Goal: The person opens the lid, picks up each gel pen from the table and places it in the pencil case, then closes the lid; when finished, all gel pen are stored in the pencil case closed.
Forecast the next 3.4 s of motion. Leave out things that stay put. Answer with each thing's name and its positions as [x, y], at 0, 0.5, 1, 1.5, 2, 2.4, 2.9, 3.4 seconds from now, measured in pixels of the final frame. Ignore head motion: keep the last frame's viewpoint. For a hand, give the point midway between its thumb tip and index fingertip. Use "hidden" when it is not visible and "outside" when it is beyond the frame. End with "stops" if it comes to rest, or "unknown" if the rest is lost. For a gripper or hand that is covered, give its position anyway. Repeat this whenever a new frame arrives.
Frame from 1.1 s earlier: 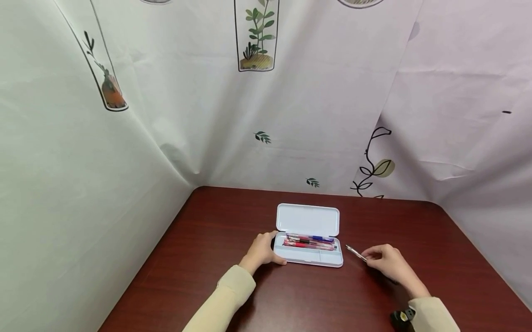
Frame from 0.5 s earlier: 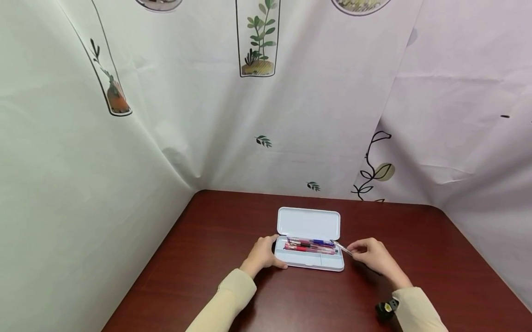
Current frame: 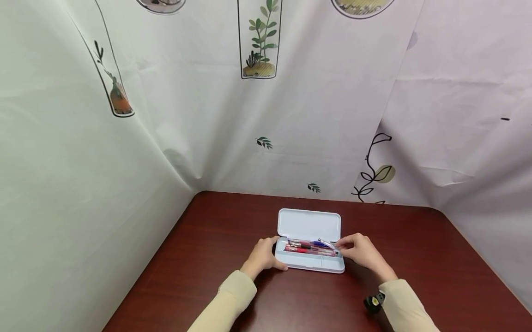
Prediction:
clear gel pen: [329, 244] [316, 242] [303, 243] [306, 244] [306, 244] [306, 244] [306, 244] hidden
pale blue pencil case lid: [309, 224] [309, 224] [309, 224] [309, 224] [309, 224] [309, 224] [310, 231] [308, 242]
right hand: [337, 252] [321, 247] [306, 246] [305, 236] [313, 214] [310, 214] [309, 226] [309, 248]

